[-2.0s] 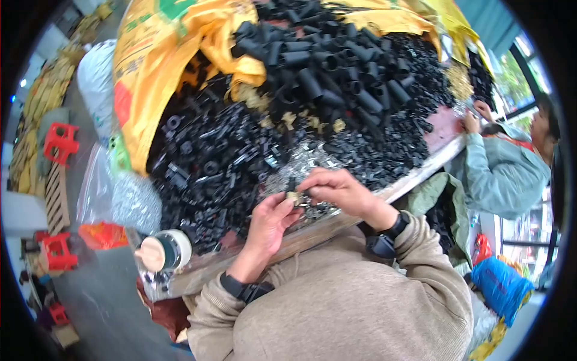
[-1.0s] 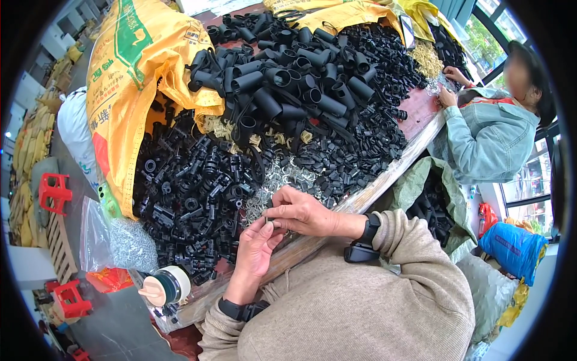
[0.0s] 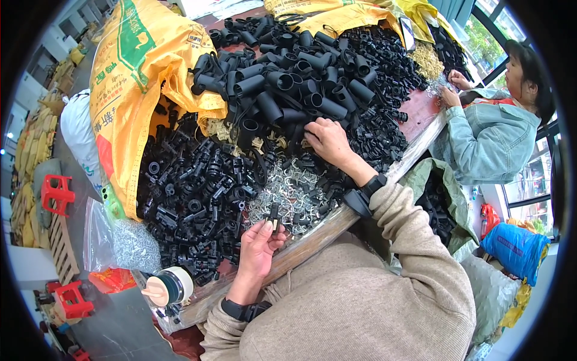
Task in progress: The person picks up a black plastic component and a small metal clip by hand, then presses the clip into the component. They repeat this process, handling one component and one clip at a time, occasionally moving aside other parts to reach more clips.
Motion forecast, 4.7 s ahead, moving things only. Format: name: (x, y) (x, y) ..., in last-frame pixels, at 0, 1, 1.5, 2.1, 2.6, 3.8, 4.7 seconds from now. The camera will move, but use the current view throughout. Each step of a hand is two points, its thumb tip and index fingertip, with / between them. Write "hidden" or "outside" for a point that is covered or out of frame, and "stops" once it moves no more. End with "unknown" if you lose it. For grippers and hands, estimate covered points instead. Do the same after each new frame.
black plastic inner component: (274, 217) (272, 222) (268, 224) (263, 226) (260, 228) (255, 244) (255, 259)
black plastic tube housing: hidden hidden hidden (283, 146) (277, 212) (275, 239) (275, 253)
right hand: (309, 135)/(310, 128) (287, 163)/(283, 136) (288, 154)/(277, 139) (291, 159)/(283, 147) (290, 217)/(279, 197) (284, 251)/(273, 228) (283, 264)/(271, 241)

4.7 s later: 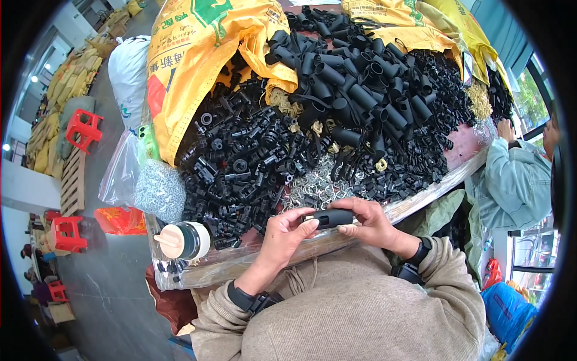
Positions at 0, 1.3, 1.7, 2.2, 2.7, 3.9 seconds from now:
black plastic inner component: (310, 219) (310, 207) hidden hidden hidden hidden
black plastic tube housing: (333, 218) (326, 211) (347, 205) hidden hidden hidden
left hand: (316, 221)/(316, 210) (318, 218)/(312, 191) (320, 214)/(311, 194) (285, 202)/(285, 189) (298, 192)/(296, 171) (316, 204)/(316, 196)
right hand: (339, 230)/(333, 204) (324, 232)/(303, 199) (340, 218)/(337, 205) (434, 223)/(441, 218) (338, 188)/(340, 183) (320, 200)/(320, 205)

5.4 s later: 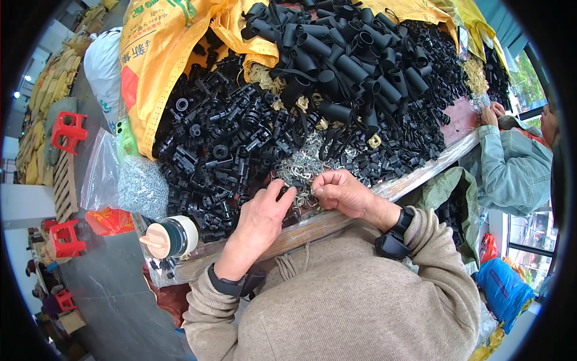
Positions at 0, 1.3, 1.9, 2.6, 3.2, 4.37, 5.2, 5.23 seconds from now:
black plastic inner component: (282, 191) (298, 193) (310, 188) (310, 195) (310, 199) (304, 195) (305, 186) (305, 186)
small metal clip: (314, 190) (305, 204) hidden hidden hidden hidden hidden hidden
left hand: (279, 205)/(290, 189) (296, 203)/(308, 181) (298, 202)/(304, 187) (301, 203)/(308, 194) (307, 210)/(312, 201) (296, 205)/(303, 198) (298, 195)/(304, 187) (298, 195)/(304, 187)
right hand: (317, 190)/(317, 192) (311, 205)/(313, 203) (318, 200)/(320, 195) (316, 206)/(317, 202) (315, 213)/(319, 209) (315, 184)/(319, 176) (315, 206)/(304, 171) (315, 206)/(304, 170)

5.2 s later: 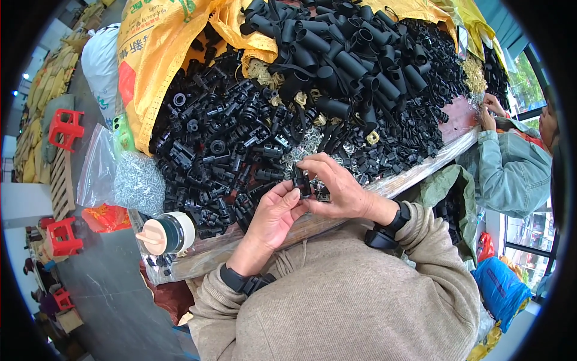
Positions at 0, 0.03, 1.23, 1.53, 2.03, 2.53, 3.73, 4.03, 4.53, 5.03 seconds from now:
black plastic inner component: (301, 181) (301, 181) (299, 178) (302, 180) (303, 183) (300, 181) (297, 182) (294, 184) (295, 202) (299, 215)
left hand: (294, 190)/(301, 182) (294, 190)/(301, 182) (296, 190)/(301, 181) (297, 189)/(303, 180) (297, 190)/(300, 181) (297, 191)/(301, 182) (293, 191)/(301, 183) (290, 193)/(297, 186) (292, 211)/(297, 203) (295, 223)/(299, 212)
right hand: (311, 202)/(300, 165) (311, 201)/(301, 165) (309, 200)/(307, 186) (312, 198)/(310, 183) (314, 198)/(311, 187) (308, 205)/(306, 185) (323, 184)/(319, 171) (320, 178)/(319, 172) (318, 182)/(321, 178) (322, 190)/(322, 192)

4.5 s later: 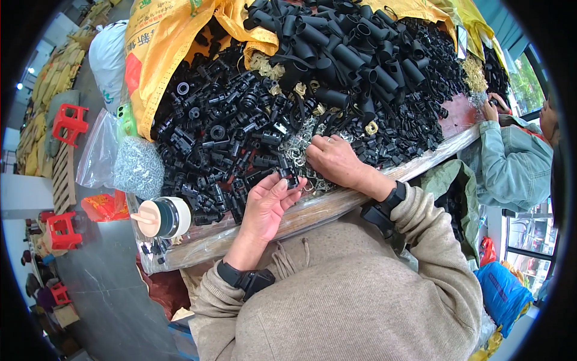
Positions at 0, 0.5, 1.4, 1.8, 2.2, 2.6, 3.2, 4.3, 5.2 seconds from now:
black plastic inner component: (288, 172) (291, 187) (322, 160) (305, 169) (299, 172) (299, 169) (310, 176) (313, 178) (316, 181)
small metal spring: hidden (315, 168) (331, 164) (316, 168) (311, 175) hidden hidden hidden hidden
left hand: (284, 181)/(290, 174) (287, 195)/(292, 185) (320, 172)/(320, 160) (302, 180)/(303, 167) (297, 183)/(298, 171) (297, 182)/(300, 171) (304, 186)/(313, 176) (301, 186)/(313, 181) (307, 188)/(318, 183)
right hand: (313, 159)/(315, 154) (316, 163)/(316, 166) (335, 161)/(336, 166) (317, 172)/(319, 176) (313, 176)/(311, 174) (328, 175)/(327, 173) (322, 186)/(324, 180) (326, 176)/(320, 159) (367, 140)/(368, 135)

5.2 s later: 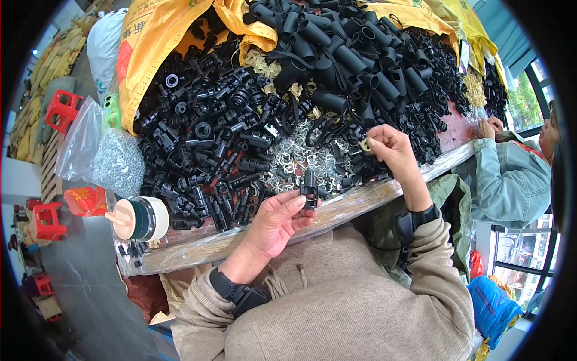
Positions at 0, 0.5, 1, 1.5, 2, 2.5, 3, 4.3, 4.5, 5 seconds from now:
black plastic inner component: (309, 190) (304, 186) (310, 188) (304, 191) (291, 189) (292, 191) (298, 188) (310, 188) (318, 186) (316, 184)
beige square clip: (366, 144) (350, 152) (315, 194) (308, 197) (292, 192) (296, 194) (301, 192) (295, 197) stops
black plastic tube housing: (330, 101) (330, 101) (330, 101) (330, 101) (330, 101) (330, 101) (330, 101) (327, 98) (330, 98) (347, 117)
small black plastic button: hidden hidden hidden hidden (315, 190) (315, 185) (311, 204) (312, 186) (321, 184) (319, 181)
left hand: (298, 198)/(311, 192) (294, 196)/(307, 189) (300, 198)/(310, 190) (295, 198)/(305, 193) (281, 197)/(293, 193) (286, 202)/(295, 194) (295, 199)/(300, 189) (302, 199)/(311, 197) (309, 194)/(316, 193) (307, 190)/(311, 185)
right hand: (368, 144)/(369, 139) (357, 154)/(358, 150) (324, 191)/(326, 189) (314, 190)/(317, 188) (320, 196)/(322, 185) (320, 188)/(322, 189) (318, 209)/(320, 205) (343, 107)/(346, 93) (349, 100)/(355, 87) (371, 125)/(373, 102)

